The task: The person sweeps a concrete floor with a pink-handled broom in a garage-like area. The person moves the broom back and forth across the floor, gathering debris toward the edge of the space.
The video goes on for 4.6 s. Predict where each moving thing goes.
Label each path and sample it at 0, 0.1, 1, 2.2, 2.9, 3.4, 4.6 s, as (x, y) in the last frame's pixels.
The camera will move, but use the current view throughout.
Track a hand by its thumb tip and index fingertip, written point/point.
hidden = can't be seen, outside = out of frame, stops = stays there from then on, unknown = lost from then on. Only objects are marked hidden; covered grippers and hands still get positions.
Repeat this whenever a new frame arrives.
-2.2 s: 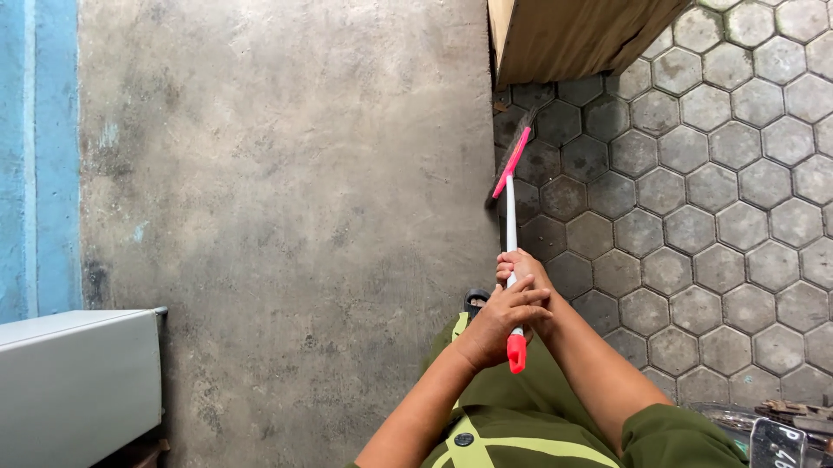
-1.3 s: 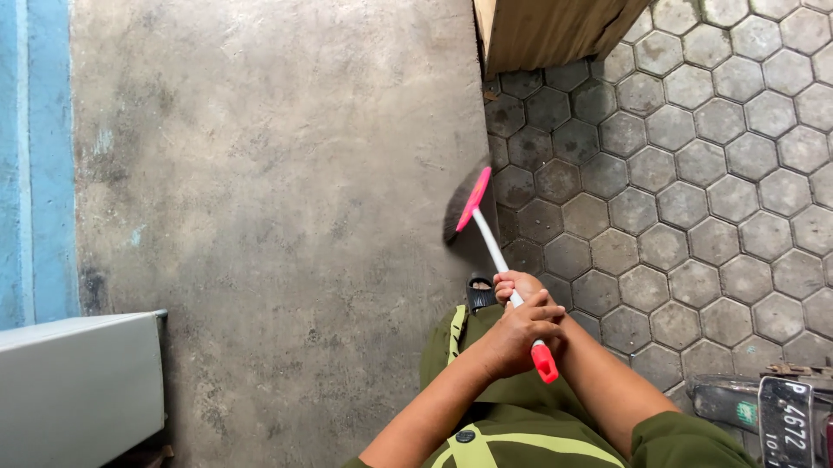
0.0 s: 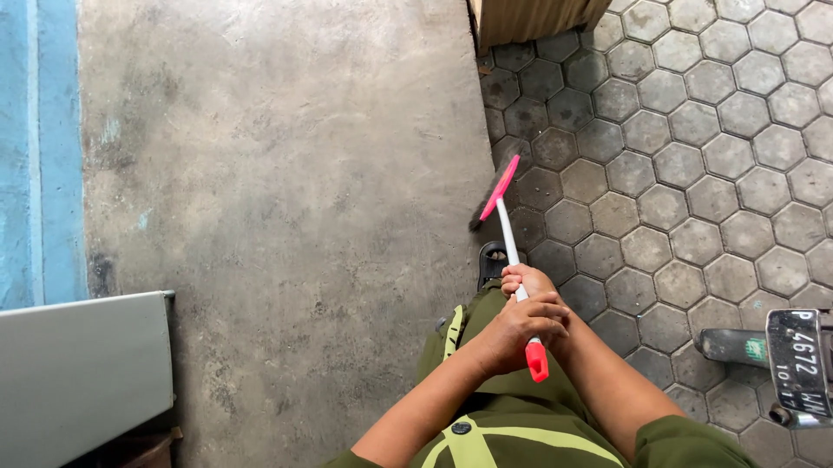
pink broom with white handle: (509, 239) (512, 235) (507, 270) (522, 276) (478, 309) (509, 284) (501, 300)
left hand: (556, 340)/(570, 339) (557, 342)/(573, 341) (563, 361)/(585, 353) (578, 383)/(599, 376) (566, 386)/(582, 374) (574, 384)/(583, 378) (560, 414)/(582, 405)
right hand: (507, 267)/(506, 270) (508, 266)/(507, 270) (511, 283)/(513, 289) (526, 296)/(526, 302) (493, 319)/(495, 321) (518, 297)/(515, 308) (501, 317)/(507, 317)

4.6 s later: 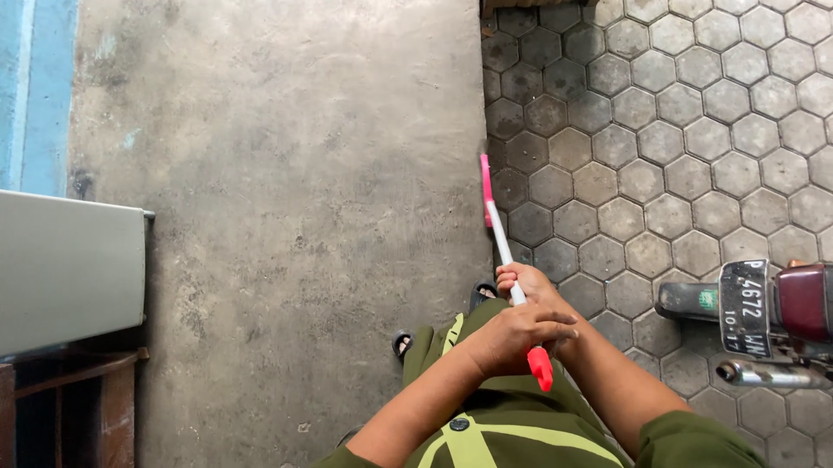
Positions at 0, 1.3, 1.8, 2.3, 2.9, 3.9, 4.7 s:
pink broom with white handle: (502, 244) (454, 265) (455, 276) (491, 257) (449, 290) (407, 281) (464, 255)
left hand: (551, 346)/(575, 335) (519, 355)/(545, 340) (522, 354)/(542, 340) (524, 358)/(543, 353) (527, 369)/(542, 351) (492, 337)/(501, 339) (512, 353)/(528, 348)
right hand: (499, 268)/(505, 268) (468, 283)/(470, 285) (468, 291)/(468, 292) (490, 280)/(490, 282) (465, 301)/(465, 302) (423, 295)/(422, 296) (469, 279)/(469, 280)

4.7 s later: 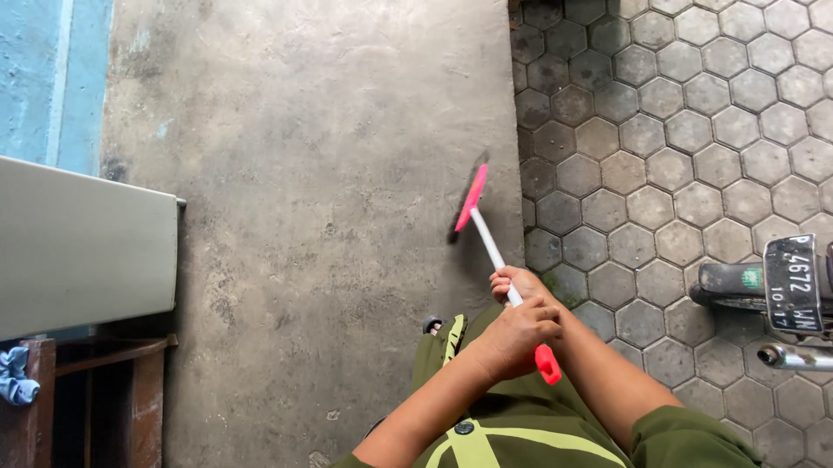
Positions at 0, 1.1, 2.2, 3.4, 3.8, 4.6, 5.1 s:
pink broom with white handle: (492, 248) (499, 262) (530, 265) (496, 289) (506, 298) (482, 322) (524, 303)
left hand: (542, 345)/(559, 340) (565, 362)/(581, 353) (581, 375)/(599, 367) (573, 381)/(585, 382) (580, 379)/(594, 380) (566, 398)/(583, 395) (583, 393)/(597, 395)
right hand: (495, 273)/(495, 274) (506, 285)/(511, 288) (528, 290)/(528, 292) (503, 307)/(506, 308) (509, 311)/(513, 312) (492, 332)/(494, 335) (523, 314)/(525, 317)

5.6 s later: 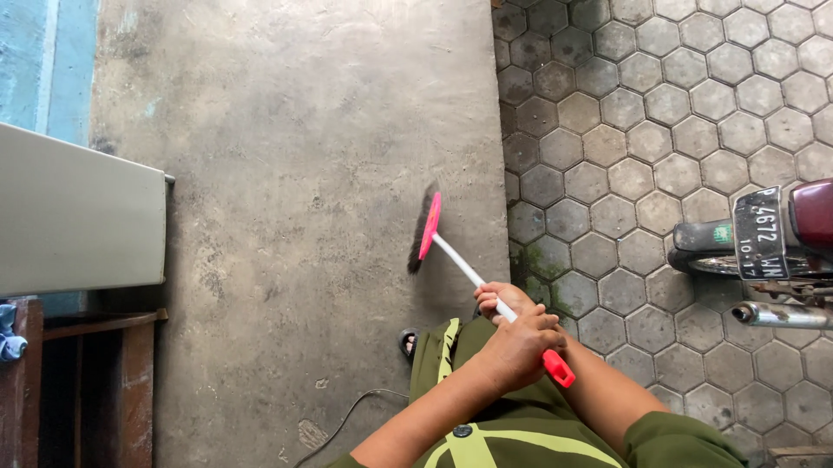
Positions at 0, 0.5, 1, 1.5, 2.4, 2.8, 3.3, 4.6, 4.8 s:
pink broom with white handle: (469, 270) (504, 262) (464, 245) (472, 235) (451, 216) (480, 187) (426, 198) (454, 149) (474, 142)
left hand: (547, 353)/(561, 352) (555, 342)/(571, 338) (541, 318)/(556, 306) (540, 304)/(552, 300) (520, 288)/(530, 280) (515, 276)/(526, 275) (500, 254)/(520, 239) (520, 203)/(526, 198) (525, 204)/(535, 196)
right hand: (479, 289)/(481, 289) (505, 278)/(504, 280) (472, 263)/(472, 263) (480, 254)/(481, 255) (462, 236)/(462, 236) (478, 219)/(477, 222) (439, 215)/(442, 216) (462, 171)/(460, 173) (477, 171)/(476, 173)

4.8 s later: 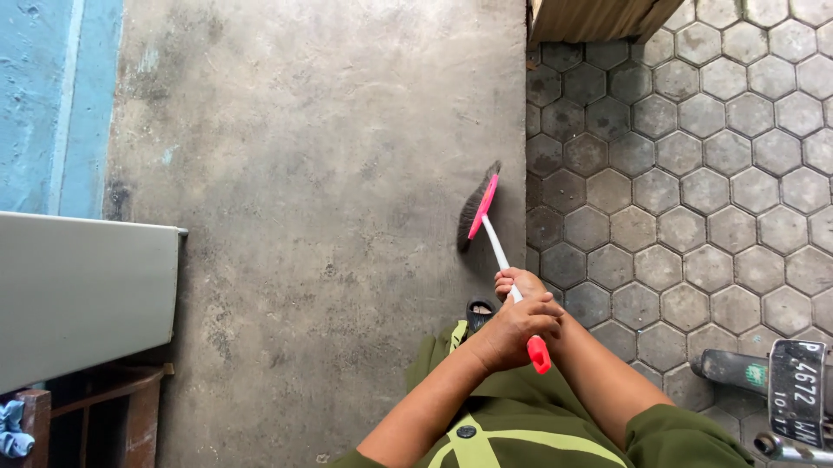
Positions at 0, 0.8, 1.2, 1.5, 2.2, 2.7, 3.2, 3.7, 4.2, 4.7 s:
pink broom with white handle: (500, 252) (484, 278) (492, 275) (449, 311) (519, 325) (481, 353) (543, 328) (483, 348) (530, 340) (489, 359)
left hand: (550, 342)/(561, 338) (548, 355)/(562, 350) (540, 377)/(551, 379) (521, 401)/(542, 395) (543, 449)/(564, 460) (560, 452)/(588, 449) (561, 446)/(579, 459) (560, 456)/(587, 449) (563, 464)/(583, 466) outside
right hand: (499, 271)/(498, 274) (490, 291)/(492, 292) (492, 297)/(493, 300) (460, 323)/(463, 325) (511, 341)/(514, 347) (489, 357)/(492, 362) (531, 342)/(529, 346) (489, 353)/(492, 357) (520, 355)/(526, 359) (495, 364)/(496, 369)

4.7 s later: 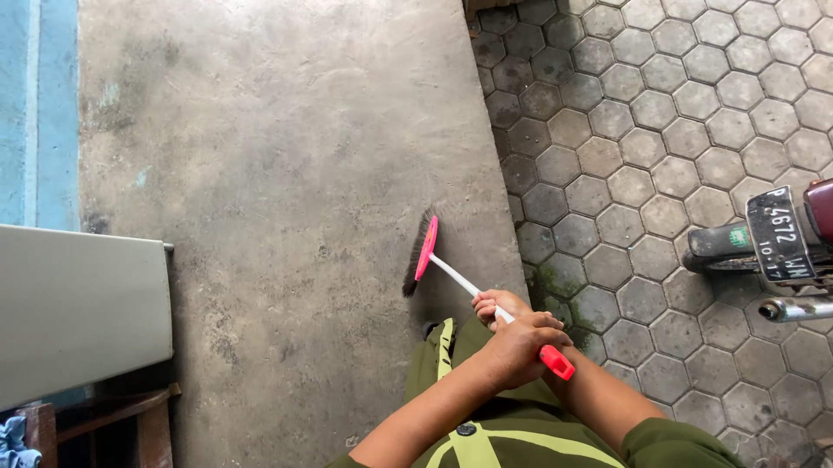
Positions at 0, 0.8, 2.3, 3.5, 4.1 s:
pink broom with white handle: (465, 283) (484, 264) (474, 250) (493, 189) (453, 186)
left hand: (548, 353)/(572, 345) (553, 359)/(575, 351) (542, 318)/(560, 310) (548, 264)/(561, 262) (531, 242)/(543, 237)
right hand: (476, 295)/(478, 299) (491, 282)/(492, 285) (484, 266)/(483, 265) (497, 218)/(496, 220) (463, 204)/(464, 207)

